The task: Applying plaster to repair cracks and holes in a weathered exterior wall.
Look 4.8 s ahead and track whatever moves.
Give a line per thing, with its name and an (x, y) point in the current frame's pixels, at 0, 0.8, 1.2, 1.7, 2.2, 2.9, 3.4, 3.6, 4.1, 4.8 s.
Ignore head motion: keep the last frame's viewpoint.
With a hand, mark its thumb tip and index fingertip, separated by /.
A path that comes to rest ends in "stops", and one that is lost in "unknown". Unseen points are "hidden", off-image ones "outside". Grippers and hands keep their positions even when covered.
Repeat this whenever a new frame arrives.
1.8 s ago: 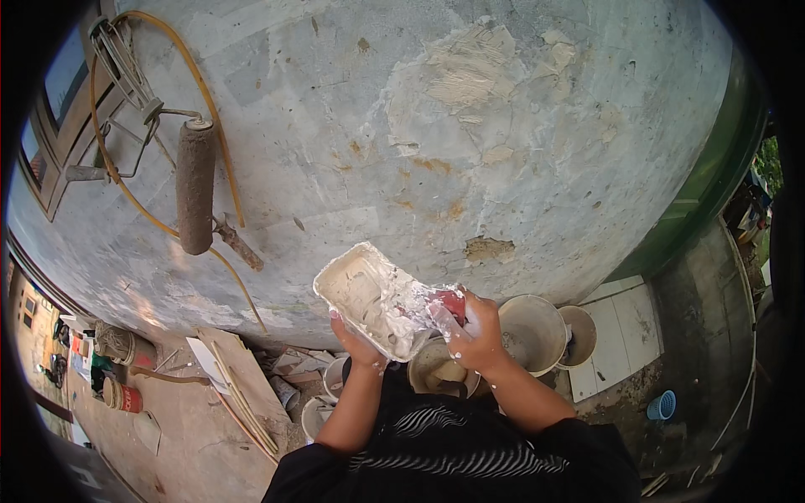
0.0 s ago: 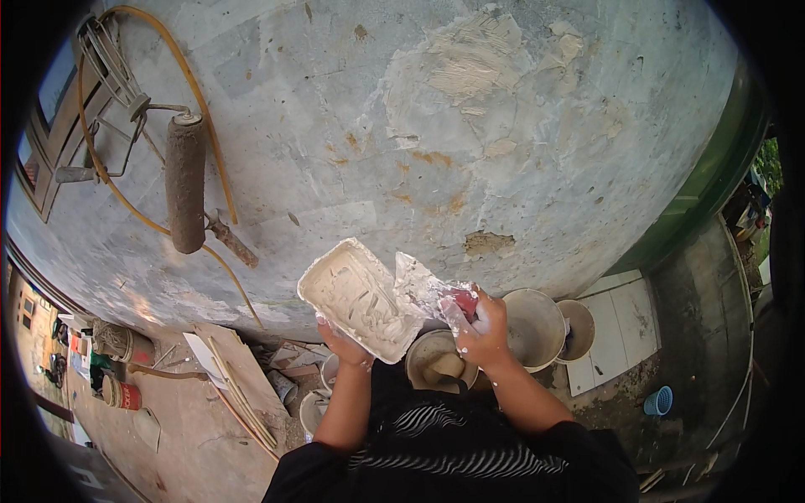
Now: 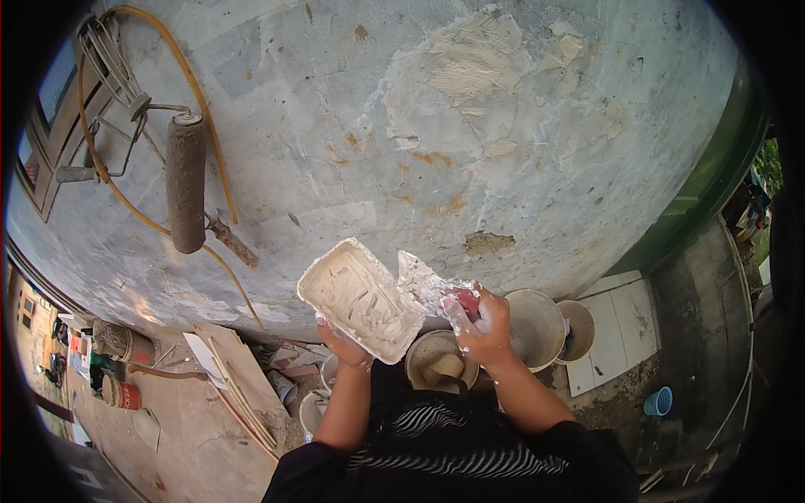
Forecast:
white rectangular plaster tub: (360, 299) (362, 302) (359, 311) (364, 310) (372, 315) (373, 324) (368, 320) (366, 316) (359, 306) (367, 303)
red plaster-covered scraper: (431, 290) (414, 302) (401, 280) (402, 286) (379, 293) (376, 300) (373, 316) (379, 300) (378, 306) (389, 311)
left hand: (313, 316)/(338, 278) (313, 322)/(340, 279) (309, 328)/(340, 280) (310, 326)/(341, 283) (329, 322)/(358, 287) (322, 329)/(356, 285) (327, 331)/(355, 293) (321, 325)/(351, 289) (321, 320)/(347, 285) (341, 302)/(354, 282)
right hand: (446, 307)/(453, 299) (430, 314)/(436, 289) (412, 301)/(414, 285) (417, 299)/(422, 274) (398, 324)/(389, 291) (388, 312)/(386, 278) (384, 326)/(378, 293) (400, 307)/(397, 279) (404, 320)/(401, 304) (404, 324)/(397, 310)

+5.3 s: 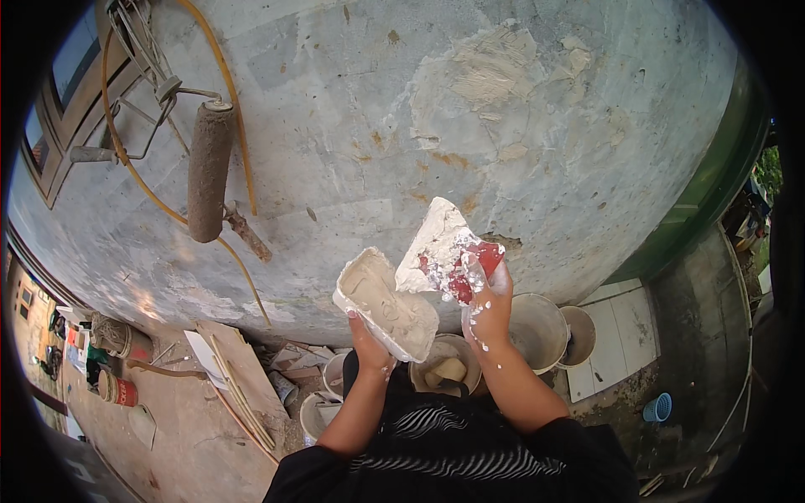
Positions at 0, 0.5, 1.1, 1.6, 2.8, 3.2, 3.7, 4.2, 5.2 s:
white rectangular plaster tub: (386, 304) (386, 307) (380, 307) (412, 296) (367, 310) (366, 310) (370, 310) (378, 303) (369, 302)
red plaster-covered scraper: (447, 253) (468, 280) (526, 269) (447, 315) (496, 257) (494, 260) (497, 257) (569, 249) (550, 230)
left hand: (349, 307)/(371, 284) (337, 314)/(363, 282) (331, 315)/(357, 283) (371, 298)/(394, 275) (320, 314)/(344, 285) (322, 313)/(344, 286) (327, 313)/(349, 285) (333, 303)/(358, 276) (328, 302)/(352, 277)
right hand: (471, 259)/(468, 249) (487, 286)/(483, 278) (538, 283)/(535, 274) (461, 326)/(460, 315) (508, 255)/(505, 253) (506, 259)/(502, 254) (516, 257)/(511, 249) (576, 254)/(574, 245) (567, 229)/(561, 223)

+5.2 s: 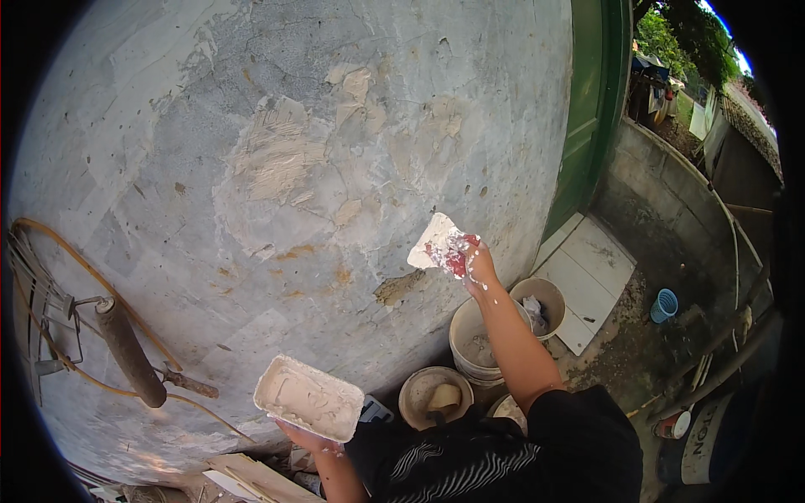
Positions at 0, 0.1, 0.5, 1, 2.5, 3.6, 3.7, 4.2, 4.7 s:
red plaster-covered scraper: (443, 248) (443, 241) (447, 244) (445, 239) (444, 248) (446, 246) (447, 244) (449, 223) (442, 219)
right hand: (459, 238)/(451, 235) (460, 237)/(452, 235) (455, 238)/(447, 234) (456, 235)/(448, 232) (456, 239)/(448, 235) (459, 240)/(451, 238) (459, 238)/(451, 237) (448, 240)/(454, 225) (433, 241)/(438, 234)

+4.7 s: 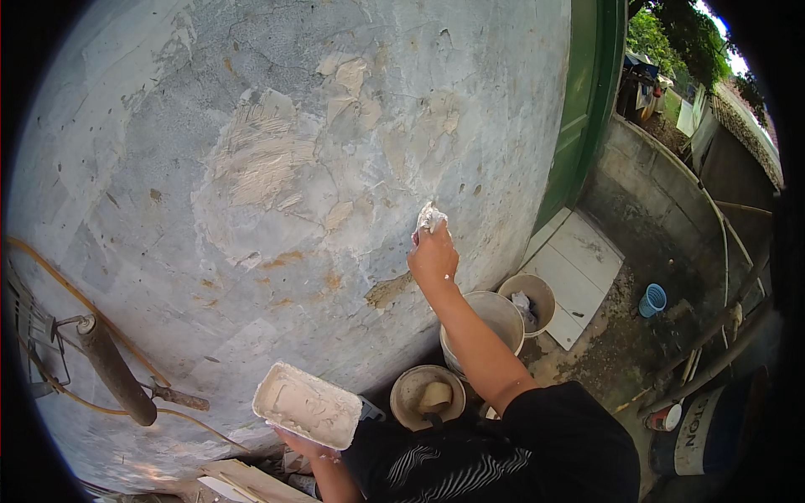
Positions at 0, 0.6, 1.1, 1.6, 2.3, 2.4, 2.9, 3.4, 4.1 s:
white rectangular plaster tub: (307, 405) (315, 390) (313, 392) (317, 381) (319, 389) (315, 392) (307, 398) (303, 404) (302, 409)
red plaster-covered scraper: (430, 220) (453, 224) (442, 242) (443, 235) (459, 225) (462, 221) (453, 216) (410, 218) (392, 243)
left hand: (271, 420)/(279, 389) (275, 407)/(287, 375) (274, 408)/(286, 376) (277, 397)/(290, 365) (280, 404)/(292, 372) (277, 409)/(288, 376) (270, 415)/(279, 385) (267, 418)/(275, 388) (267, 424)/(275, 394)
right hand: (421, 243)/(426, 236) (445, 248)/(447, 240) (439, 262)/(439, 254) (442, 256)/(441, 248) (469, 228)/(463, 222) (477, 221)/(469, 215) (448, 239)/(452, 226) (403, 244)/(408, 241) (394, 273)/(395, 258)

